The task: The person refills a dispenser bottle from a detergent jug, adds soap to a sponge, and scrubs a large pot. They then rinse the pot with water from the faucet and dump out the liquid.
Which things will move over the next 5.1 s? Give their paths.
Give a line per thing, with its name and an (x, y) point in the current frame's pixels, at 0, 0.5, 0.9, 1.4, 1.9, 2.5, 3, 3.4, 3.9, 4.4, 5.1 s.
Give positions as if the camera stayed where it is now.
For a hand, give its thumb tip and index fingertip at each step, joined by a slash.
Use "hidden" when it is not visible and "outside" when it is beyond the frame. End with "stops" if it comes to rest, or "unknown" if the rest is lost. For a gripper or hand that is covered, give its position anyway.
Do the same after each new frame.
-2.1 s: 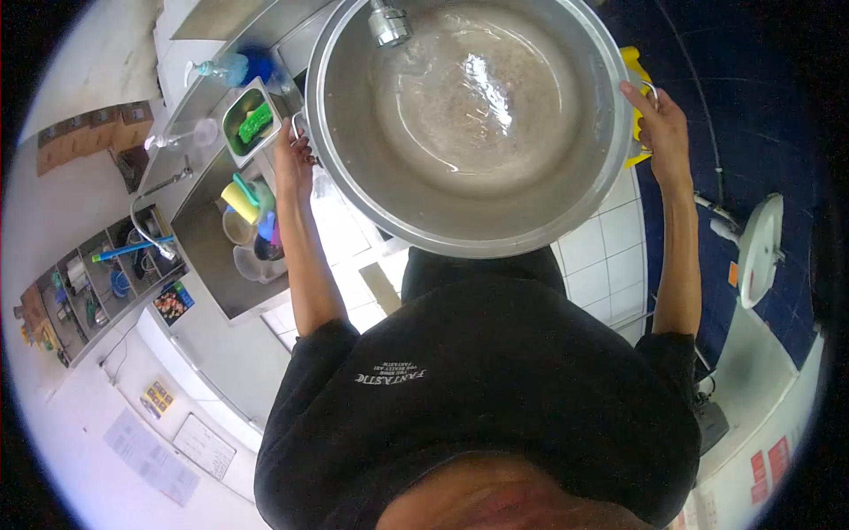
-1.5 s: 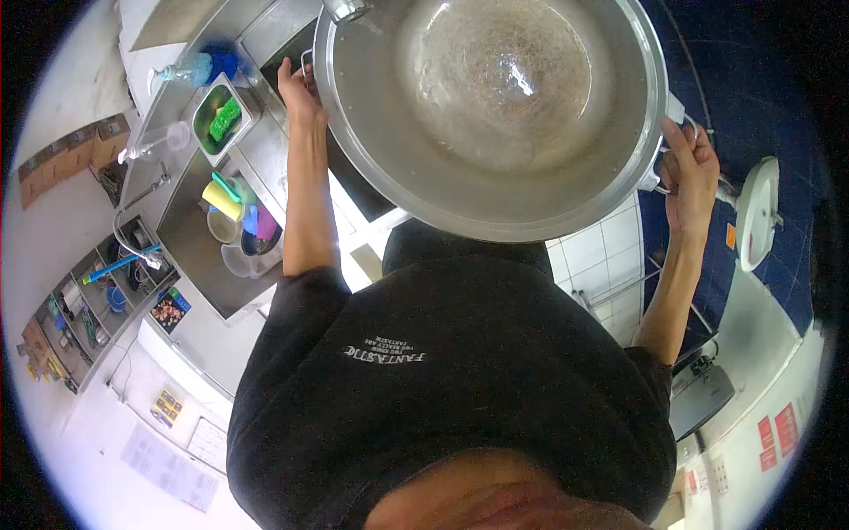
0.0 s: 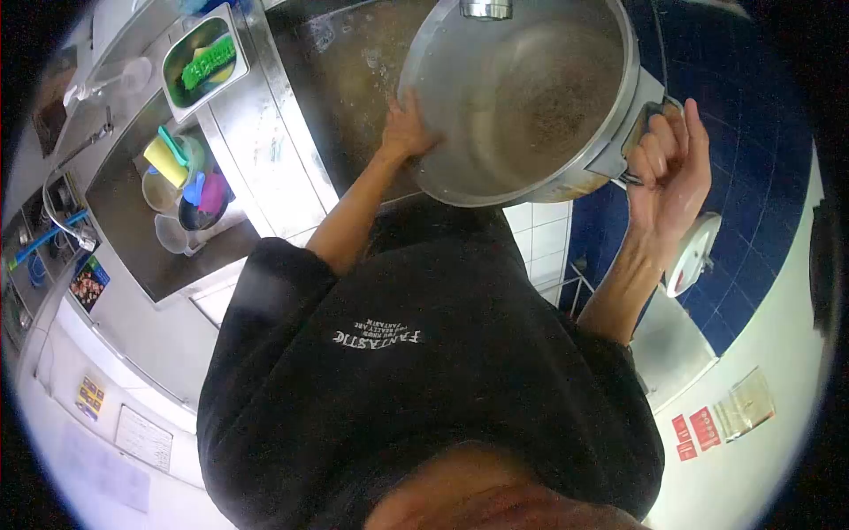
large aluminum pot: (524, 93) (469, 76) (470, 68) (467, 86) (441, 95) (445, 102) (429, 118) (424, 123) (485, 119) (520, 170) (521, 199)
left hand: (446, 134)/(415, 92) (470, 103)/(471, 73) (483, 96)/(492, 76) (476, 55)/(472, 54) (467, 48)/(464, 47) (463, 112)/(461, 102) (401, 153)/(407, 135) (396, 159)/(396, 130) (354, 91)/(356, 102) (379, 76)/(369, 89) (437, 83)/(407, 87)
right hand: (693, 109)/(682, 132) (659, 85)/(645, 112) (645, 66)/(629, 97) (630, 141)/(613, 153) (595, 169)/(583, 194) (594, 191)/(581, 217) (592, 183)/(579, 215) (590, 185)/(574, 217) (628, 232)/(617, 260) (607, 287)/(602, 305) (567, 285)/(591, 280)

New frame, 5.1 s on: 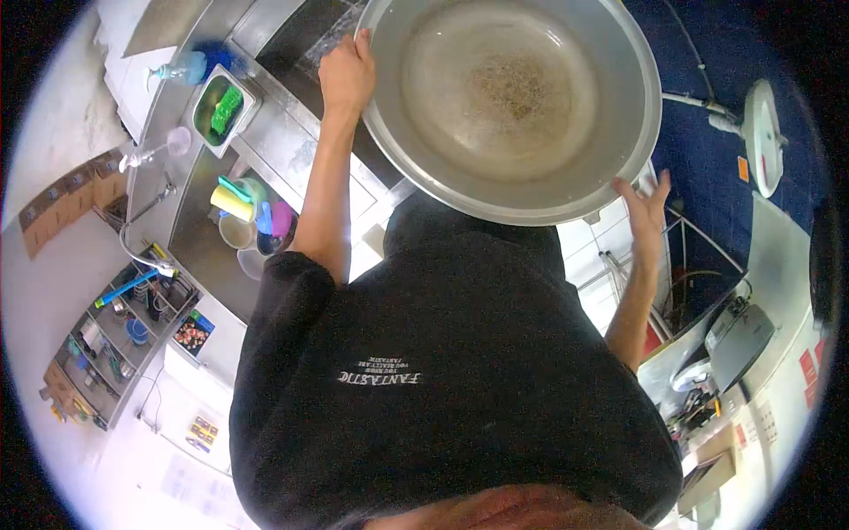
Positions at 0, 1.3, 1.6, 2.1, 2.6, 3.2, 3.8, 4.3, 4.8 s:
large aluminum pot: (508, 90) outside outside outside outside outside (492, 41) (503, 65) (534, 101)
left hand: (367, 32)/(358, 51) (367, 36)/(385, 19) (380, 6)/outside outside outside (360, 33)/(384, 27) (347, 48)/(356, 55) (372, 39)/(360, 45) (393, 29)/(360, 37)
right hand: (621, 175)/(652, 167) (693, 4)/(691, 21) unknown

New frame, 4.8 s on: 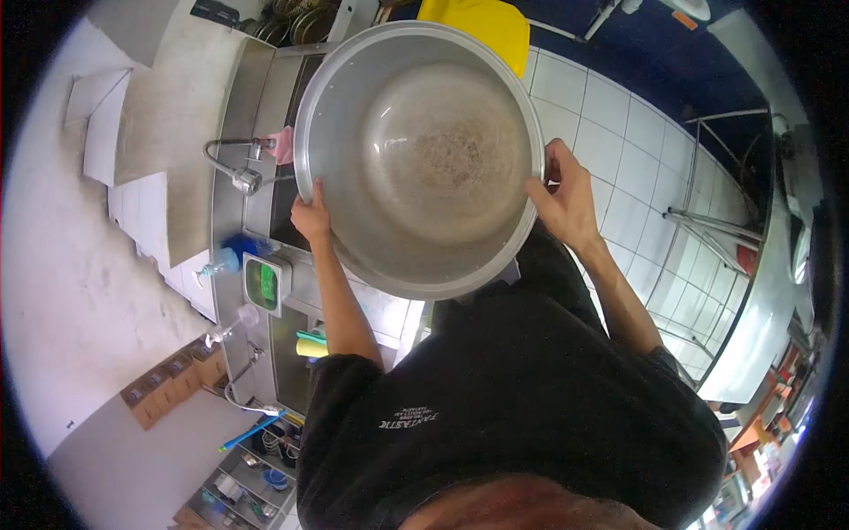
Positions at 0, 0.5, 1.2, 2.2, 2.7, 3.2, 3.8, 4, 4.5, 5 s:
left hand: (319, 178)/(310, 193) (311, 178)/(297, 197) (316, 196)/(301, 217) (428, 271)/(393, 286) (416, 214)/(412, 215) (420, 209)/(414, 210) (425, 207)/(421, 210) (403, 188)/(399, 193) (399, 190)/(396, 193) (396, 178)/(395, 181)
right hand: (530, 181)/(543, 171) (517, 99)/(520, 63) (443, 51)/(426, 28) (460, 59)/(454, 38) (467, 60)/(463, 40) (471, 60)/(467, 41) (470, 59)/(464, 40) stops

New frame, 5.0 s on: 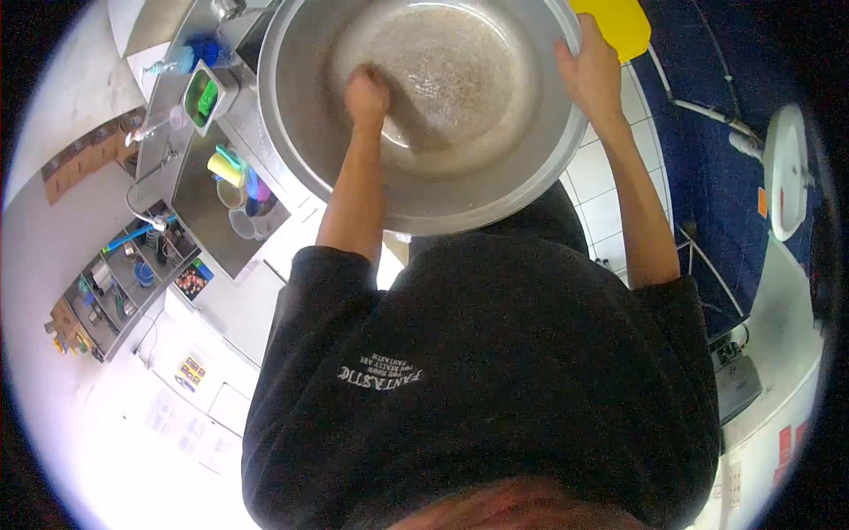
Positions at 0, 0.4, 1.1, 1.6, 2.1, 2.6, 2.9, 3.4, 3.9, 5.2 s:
left hand: (388, 71)/(385, 71) (410, 98)/(394, 95) (392, 79)/(368, 65) (420, 62)/(408, 37) (455, 45)/(451, 16) (489, 121)/(510, 95) (450, 36)/(453, 8) (522, 105)/(530, 85) (411, 28)/(415, 11) (408, 137)/(393, 104)

